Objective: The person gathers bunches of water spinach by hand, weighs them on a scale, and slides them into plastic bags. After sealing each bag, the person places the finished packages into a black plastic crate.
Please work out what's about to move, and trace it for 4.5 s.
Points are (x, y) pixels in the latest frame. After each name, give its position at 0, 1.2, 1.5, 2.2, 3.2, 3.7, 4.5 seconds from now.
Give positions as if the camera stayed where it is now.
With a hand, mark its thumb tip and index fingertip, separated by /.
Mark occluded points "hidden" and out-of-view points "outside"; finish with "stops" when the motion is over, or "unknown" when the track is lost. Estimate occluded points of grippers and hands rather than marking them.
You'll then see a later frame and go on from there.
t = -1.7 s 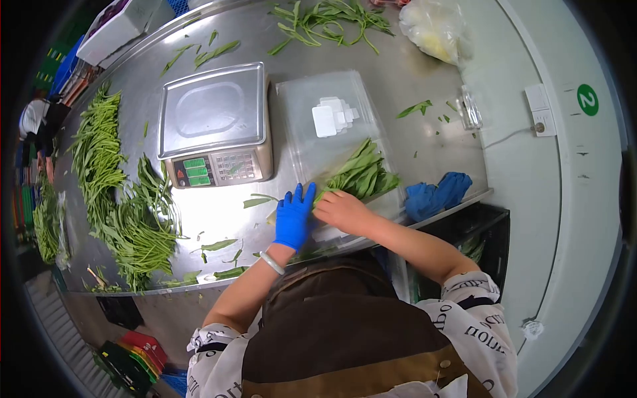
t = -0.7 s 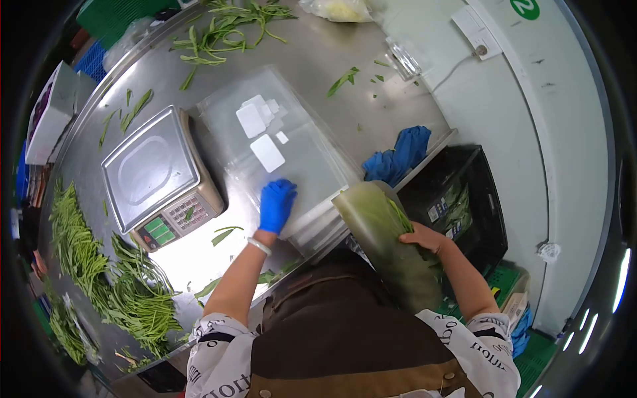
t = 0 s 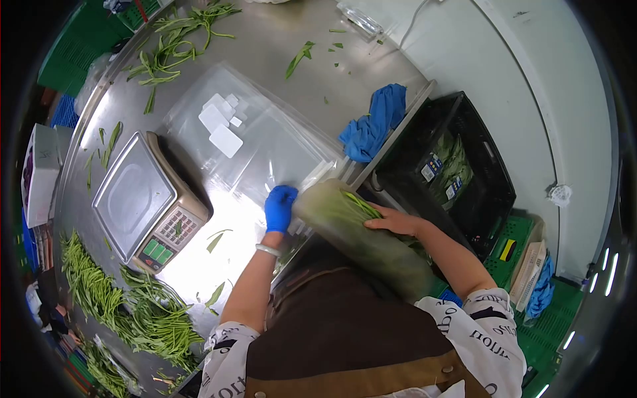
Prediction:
bunch of water spinach: (373, 237) (331, 220) (300, 207) (284, 236) (277, 296) (254, 329) (266, 286)
clear plastic bag with label: (261, 169) (278, 177) (280, 193) (272, 218) (273, 293) (248, 351) (279, 307)
translucent yellowish plastic sheet: (358, 234) (311, 197) (275, 181) (266, 198) (287, 203) (424, 2) (201, 67)
left hand: (293, 196)/(294, 193) (296, 173)/(279, 151) (275, 209)/(273, 193) (258, 272)/(277, 266) (244, 316)/(268, 316) (250, 345)/(284, 359) (294, 357)/(304, 345)
right hand: (366, 226)/(361, 206) (323, 170)/(315, 174) (291, 165)/(298, 157) (326, 266)/(335, 265) (292, 346)/(301, 341) (584, 298)/(599, 284) (381, 283)/(372, 281)

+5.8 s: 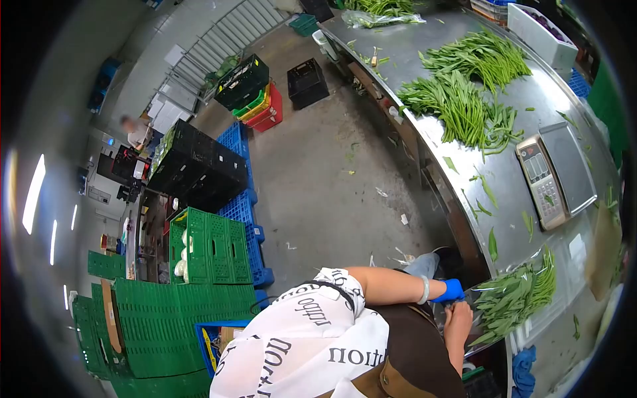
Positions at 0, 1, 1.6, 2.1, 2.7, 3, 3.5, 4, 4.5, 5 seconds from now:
bunch of water spinach: (515, 296) (517, 301) (516, 299) (518, 297) (559, 314) (538, 391) outside outside outside outside
clear plastic bag with label: (515, 298) (511, 304) (514, 300) (516, 298) (559, 314) (538, 391) outside outside outside outside
left hand: (462, 300)/(459, 302) (466, 283)/(481, 278) (495, 268)/(484, 274) (487, 270)/(481, 275) (551, 259)/(553, 259) (528, 331)/(532, 330) outside (489, 355)/(490, 351) (481, 314)/(480, 312) (476, 233)/(477, 234)
right hand: (450, 309)/(456, 309) (440, 375)/(453, 370) (497, 337)/(486, 341) (522, 329)/(519, 323) (542, 340)/(549, 335) unknown

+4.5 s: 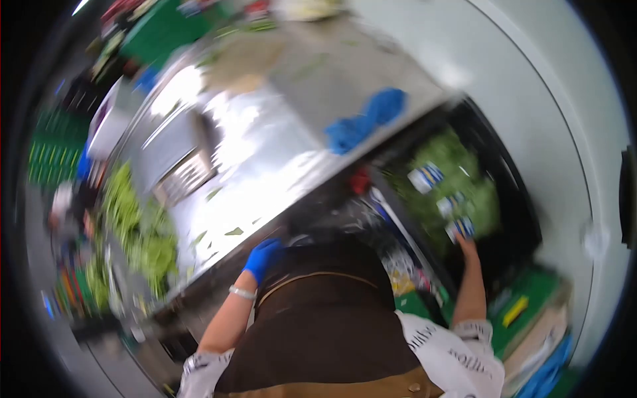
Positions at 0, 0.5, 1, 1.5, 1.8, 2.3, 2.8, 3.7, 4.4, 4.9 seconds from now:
bunch of water spinach: (468, 217) (393, 244) hidden hidden hidden hidden hidden hidden hidden hidden
clear plastic bag with label: (468, 217) (393, 244) hidden hidden hidden hidden hidden hidden hidden hidden
small handful of water spinach: (159, 219) (159, 219) (156, 215) (144, 215) (118, 173) (163, 216) (144, 229) (160, 212) (156, 233) hidden
left hand: (275, 244)/(279, 239) (215, 263)/(219, 258) (163, 234)/(157, 233) (142, 231)/(140, 226) (162, 269)/(161, 265) (162, 263)/(161, 258) (158, 243)/(157, 238) (154, 246)/(153, 247) (162, 286)/(165, 284) (151, 268)/(155, 267)
right hand: (454, 232)/(458, 230) (281, 197)/(283, 196) (168, 228)/(175, 221) (152, 226)/(153, 226) (123, 208)/(124, 207) (166, 215)/(169, 214) (134, 214)/(135, 211) (145, 186)/(145, 184) (156, 245)/(163, 243) (150, 261)/(149, 250)

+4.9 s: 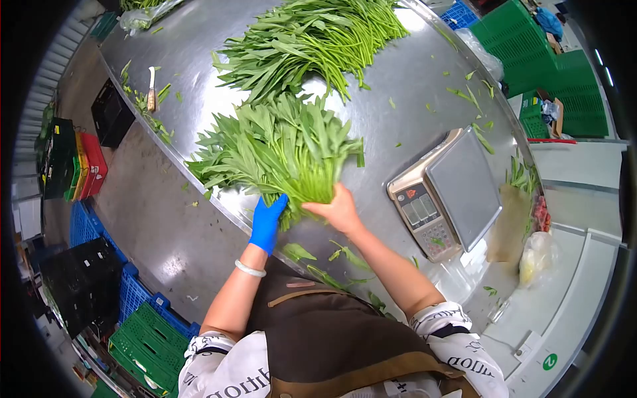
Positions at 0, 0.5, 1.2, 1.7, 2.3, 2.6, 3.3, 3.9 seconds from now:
large bunch of water spinach: (304, 159) (353, 160) (356, 162) (353, 156) (356, 228) (399, 273) (503, 174) (471, 183)
left hand: (284, 197)/(280, 185) (278, 236)/(268, 219) (331, 186)/(337, 184) (352, 194)/(349, 178) (349, 244)/(361, 232) (412, 273)/(423, 257) (486, 214)/(486, 208) (449, 220)/(448, 199)
right hand: (306, 203)/(320, 183) (359, 195)/(362, 183) (375, 195)/(372, 187) (362, 201)/(364, 186) (397, 266)/(396, 234) (408, 283)/(409, 260) (494, 221)/(496, 211) (486, 254)/(497, 251)

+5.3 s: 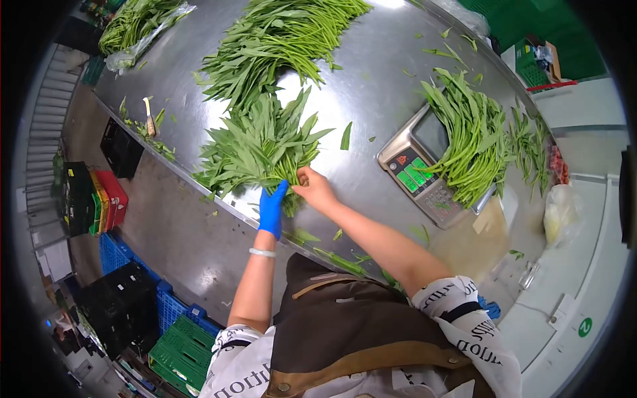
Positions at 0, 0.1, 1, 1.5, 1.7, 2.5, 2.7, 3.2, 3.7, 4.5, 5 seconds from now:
few stalks of water spinach: (294, 154) (297, 157) (314, 150) (439, 105) (533, 117) hidden hidden hidden hidden hidden hidden
few stalks of water spinach: hidden hidden hidden hidden hidden (275, 155) (287, 160) (313, 164) (345, 139) (371, 123) (439, 50)
leafy handful of water spinach: hidden hidden hidden hidden hidden (259, 156) (259, 162) (274, 162) (273, 162) (257, 163) (249, 151)
left hand: (283, 183)/(279, 175) (288, 184)/(284, 175) (294, 192)/(290, 190) (299, 189)/(288, 186) (300, 185)/(284, 184) (278, 190)/(276, 177) (279, 195)/(279, 183) (294, 187)/(296, 173) (285, 182)/(292, 172) (278, 181)/(276, 171) (255, 181)/(248, 166)
right hand: (294, 187)/(297, 176) (302, 185)/(305, 174) (317, 179)/(327, 171) (472, 137)/(465, 136) (515, 154)/(510, 153) (280, 180)/(286, 177) (283, 186)/(281, 173) (304, 190)/(299, 175) (321, 165)/(320, 155) (374, 140)/(379, 134) (359, 121)/(366, 113)

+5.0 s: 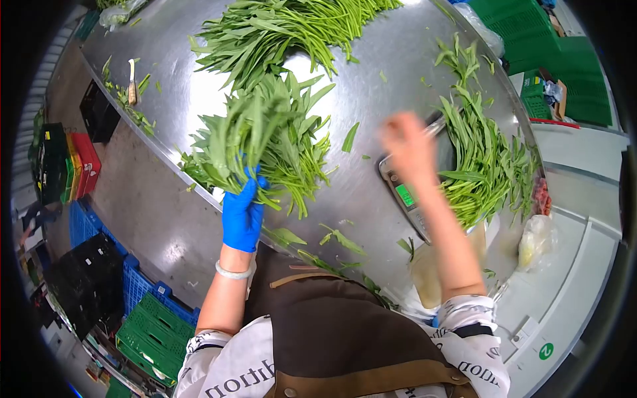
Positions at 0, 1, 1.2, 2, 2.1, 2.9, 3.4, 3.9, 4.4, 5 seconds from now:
large bunch of water spinach: (477, 164) (477, 164) (477, 164) (477, 164) (477, 164) (477, 164) (477, 164) (477, 164) (477, 164) (518, 201)
leafy handful of water spinach: (247, 144) (238, 161) (235, 163) (244, 155) (247, 155) (288, 144) hidden hidden hidden hidden
sprig of water spinach: hidden (342, 92) (303, 132) (400, 93) (409, 88) (390, 137) (362, 197) (393, 176) hidden hidden
left hand: (251, 182)/(243, 162) (260, 187)/(251, 169) (263, 186)/(254, 170) (269, 183)/(259, 167) (274, 184)/(263, 166) (318, 188)/(316, 192) (361, 213)/(364, 218) (372, 182)/(373, 179) (426, 177)/(420, 161) (509, 217)/(504, 203)
right hand: (383, 134)/(390, 126) (364, 141)/(367, 137) (308, 173)/(316, 167) (398, 132)/(395, 125) (410, 123)/(408, 117) (406, 186)/(400, 174) (384, 225)/(376, 221) (387, 269)/(385, 262) (478, 240)/(480, 232) (511, 241)/(515, 233)

